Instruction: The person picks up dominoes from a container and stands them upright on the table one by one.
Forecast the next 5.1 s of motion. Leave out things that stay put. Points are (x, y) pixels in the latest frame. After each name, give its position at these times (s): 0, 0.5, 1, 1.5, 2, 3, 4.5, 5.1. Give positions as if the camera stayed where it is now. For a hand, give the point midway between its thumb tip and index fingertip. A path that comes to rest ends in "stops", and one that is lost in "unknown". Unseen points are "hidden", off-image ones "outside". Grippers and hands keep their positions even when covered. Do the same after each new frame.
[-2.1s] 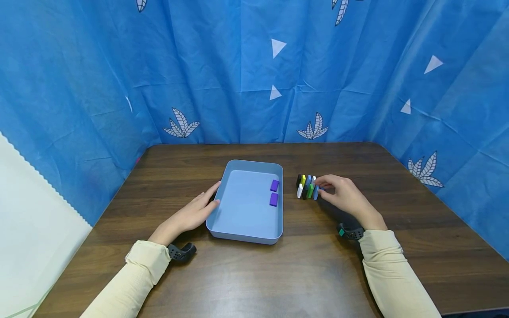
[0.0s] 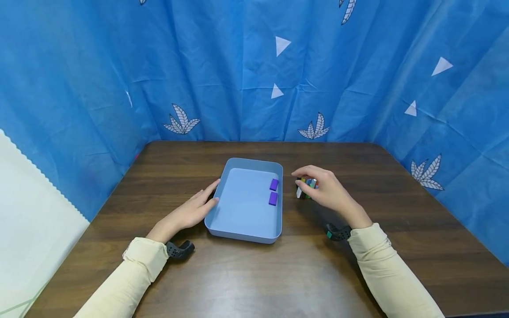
right hand: (295, 181) (278, 185) (266, 191) (263, 200) (265, 202) (262, 200) (262, 196) (266, 201)

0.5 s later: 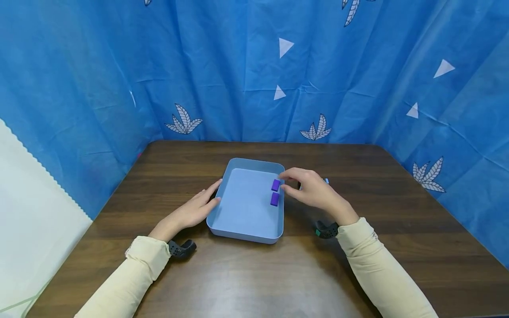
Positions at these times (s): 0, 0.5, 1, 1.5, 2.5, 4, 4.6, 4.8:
right hand: (280, 185) (268, 192) (265, 200) (267, 202) (264, 201) (264, 196) (268, 201) (271, 201)

